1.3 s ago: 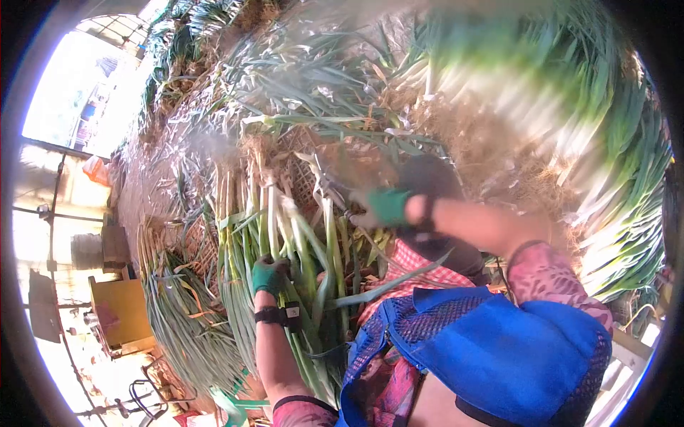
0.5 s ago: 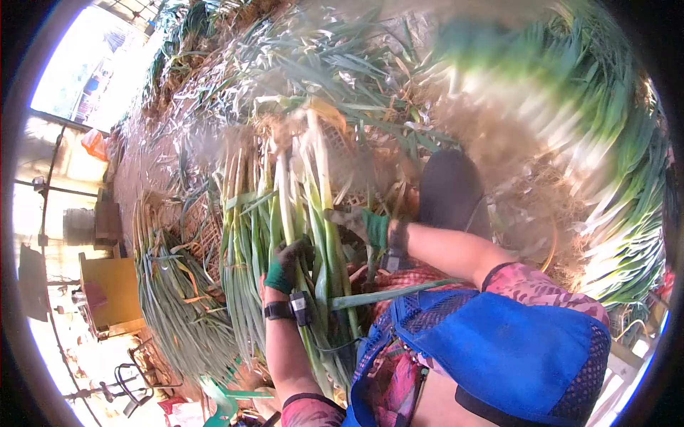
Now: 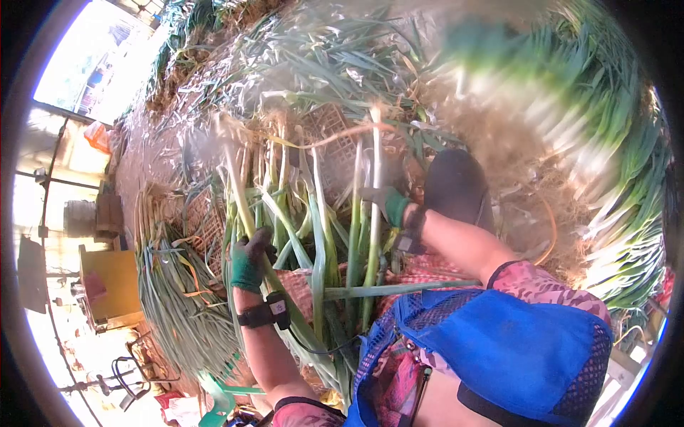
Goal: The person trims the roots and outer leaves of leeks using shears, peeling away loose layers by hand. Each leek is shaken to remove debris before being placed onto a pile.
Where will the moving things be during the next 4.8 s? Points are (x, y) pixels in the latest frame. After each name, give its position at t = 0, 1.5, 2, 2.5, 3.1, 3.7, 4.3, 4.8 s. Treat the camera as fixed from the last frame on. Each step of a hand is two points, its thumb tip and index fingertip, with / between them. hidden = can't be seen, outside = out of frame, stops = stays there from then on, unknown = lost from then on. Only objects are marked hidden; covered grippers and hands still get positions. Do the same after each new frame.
bunch of peeled leeks: (256, 243) (327, 232) (319, 247) (308, 262) (321, 261) (285, 268) (275, 241) (282, 233)
handful of loose outer leek leaves: hidden (369, 251) (369, 251) (369, 251) (369, 251) (352, 255) (323, 221) (328, 215)
left hand: (266, 229)/(267, 234) (346, 261)/(339, 246) (339, 289)/(333, 266) (332, 303)/(332, 280) (339, 294)/(340, 274) (301, 277)/(297, 272) (285, 246)/(288, 242) (294, 240)/(299, 242)
right hand: (363, 191)/(357, 198) (326, 116)/(322, 109) (342, 67)/(330, 63) (351, 68)/(350, 81) (316, 118)/(299, 117) (366, 200)/(363, 209) (304, 200)/(308, 197) (314, 204)/(317, 203)

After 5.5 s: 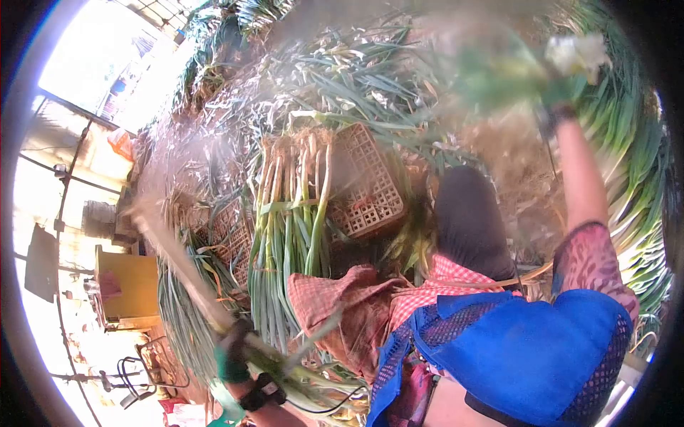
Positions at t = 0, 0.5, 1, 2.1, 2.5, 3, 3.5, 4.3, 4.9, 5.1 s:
bunch of peeled leeks: (219, 318) (287, 271) (151, 266) (44, 295) (72, 226) (335, 237) (521, 29) (625, 187) (638, 217) (638, 217)
handful of loose outer leek leaves: (502, 77) (485, 114) hidden hidden hidden hidden hidden hidden hidden hidden
left hand: (241, 324)/(235, 314) (305, 279)/(302, 273) (151, 237)/(141, 226) unknown
right hand: (501, 95)/(503, 91) (459, 99)/(459, 94) (274, 298)/(265, 288) (347, 277)/(337, 259) (264, 190)/(217, 145) (291, 142)/(278, 109) (543, 18)/(531, 4) (622, 179)/(625, 190) (604, 238)/(593, 253) (599, 264)/(587, 266)

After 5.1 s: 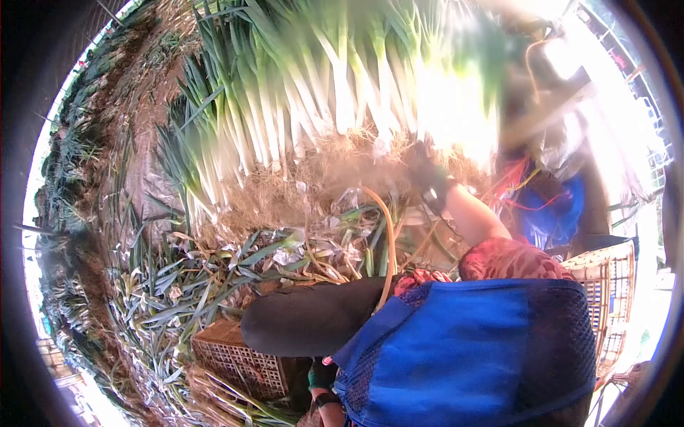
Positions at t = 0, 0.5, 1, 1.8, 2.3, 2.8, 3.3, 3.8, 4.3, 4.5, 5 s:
metal trimming tool with orange hose: hidden hidden hidden hidden (250, 376) (254, 387) (262, 376) (301, 391) (286, 385) (271, 379) (252, 373)
leek: (266, 413) (266, 413) (266, 413) (266, 413) (266, 413) (262, 407) outside (286, 396) stops
left hand: (337, 357)/(327, 351) (335, 367)/(327, 358) (337, 357)/(324, 351) (282, 402)/(275, 397) (303, 424)/(294, 419) (287, 416)/(282, 419) outside (294, 401)/(302, 397) (285, 400)/(300, 392) (280, 405)/(294, 394) (284, 401)/(296, 390)
right hand: (416, 142)/(411, 161) (427, 100)/(409, 105) (419, 95)/(407, 96) (273, 266)/(255, 260) (255, 379)/(244, 377) (272, 383)/(254, 386) (279, 378)/(272, 367) (332, 390)/(324, 378) (307, 389)/(302, 377) (294, 386)/(288, 372) (268, 377)/(264, 367)

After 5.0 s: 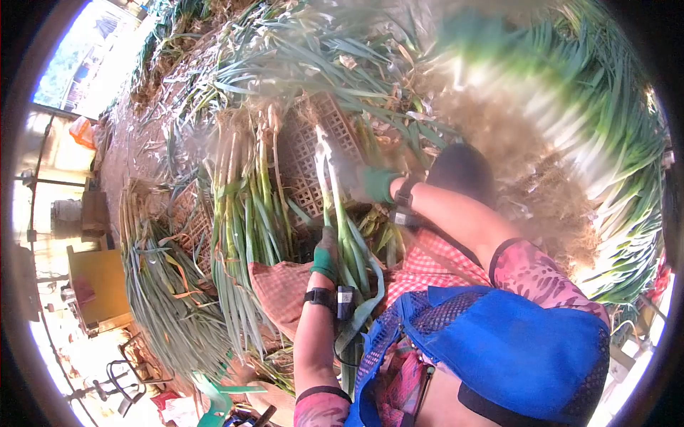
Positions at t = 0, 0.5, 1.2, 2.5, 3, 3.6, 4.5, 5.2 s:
metal trimming tool with orange hose: (348, 174) (362, 193) (365, 198) (327, 178) (331, 190) (324, 158) (331, 150) (322, 147)
leek: (266, 194) (266, 194) (273, 189) (314, 200) (313, 205) (349, 210) (336, 188) (334, 184)
leek: hidden hidden hidden hidden hidden (230, 201) (216, 200) (226, 200)
left hand: (326, 223)/(342, 231) (313, 218)/(305, 221) (280, 209)/(266, 205) (326, 217)/(324, 216) (325, 220)/(325, 220) (366, 237)/(359, 234) (227, 214)/(217, 213) (258, 185)/(244, 175)
right hand: (358, 195)/(362, 186) (370, 214)/(378, 197) (377, 226)/(386, 208) (335, 203)/(340, 199) (341, 214)/(346, 204) (314, 167)/(318, 170) (319, 167)/(321, 162) (320, 179)/(313, 153)

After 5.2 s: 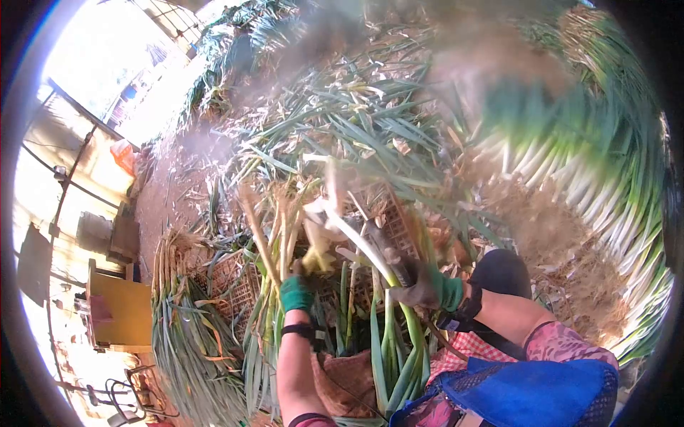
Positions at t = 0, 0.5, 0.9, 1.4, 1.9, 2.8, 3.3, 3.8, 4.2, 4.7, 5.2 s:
metal trimming tool with orange hose: (393, 259) (440, 275) (426, 305) (433, 338) (409, 285) (407, 287) (387, 297) (393, 277) (416, 289) (426, 296) (437, 312)
leek: (404, 299) (420, 309) (395, 299) (404, 309) (396, 310) (395, 308) hidden hidden hidden hidden hidden
leek: (280, 286) (288, 218) (372, 308) (387, 312) (390, 310) (371, 315) (369, 310) (373, 312) (366, 305) (366, 305) hidden
leek: hidden hidden (320, 311) (320, 311) (320, 311) (320, 311) (320, 311) (320, 311) (318, 291) (184, 291) (372, 301)
left hand: (314, 276)/(299, 263) (326, 244)/(299, 207) (380, 325)/(370, 322) (396, 323)/(386, 322) (407, 326)/(386, 323) (376, 331)/(370, 329) (382, 320)/(379, 316) (371, 324)/(369, 323) (327, 307)/(312, 297) (204, 295)/(192, 289) (381, 312)/(371, 311)
right hand: (390, 292)/(383, 263) (416, 290)/(401, 247) (424, 326)/(429, 319) (446, 367)/(447, 356) (408, 308)/(416, 308) (398, 295)/(403, 288) (380, 309)/(386, 311) (394, 296)/(399, 280) (422, 316)/(429, 296) (427, 320)/(432, 296) (437, 340)/(441, 329)

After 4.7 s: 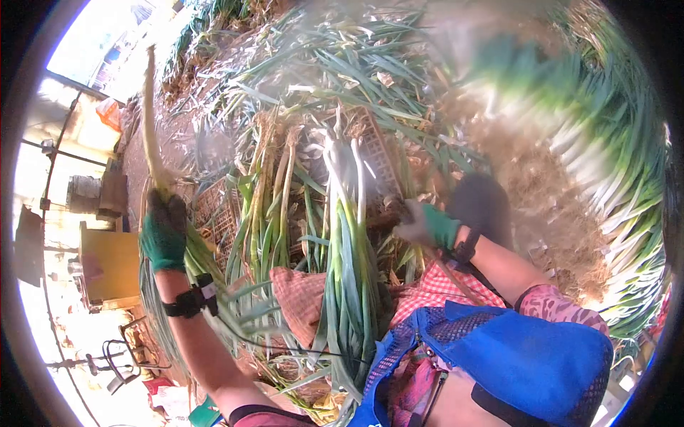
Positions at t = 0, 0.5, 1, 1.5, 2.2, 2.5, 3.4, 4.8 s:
metal trimming tool with orange hose: (398, 208) (408, 223) (393, 237) (374, 201) (391, 236) (404, 219) (390, 216) (365, 252)
leek: (164, 197) (345, 212) (352, 215) (347, 212) stops
leek: (284, 224) (284, 224) (284, 224) (284, 224) (284, 224) (282, 221) (295, 186) (316, 217)
left hand: (182, 200)/(171, 196) (353, 225)/(345, 226) (354, 231)/(350, 237) (350, 237)/(348, 240) (337, 244)/(338, 234) (290, 221)/(281, 223) (305, 182)/(303, 184) (314, 222)/(320, 229)
right hand: (397, 231)/(404, 211) (407, 252)/(413, 243) (403, 269)/(408, 258) (377, 218)/(383, 211) (406, 268)/(410, 252) (413, 253)/(424, 241) (395, 244)/(402, 238) (382, 280)/(388, 269)

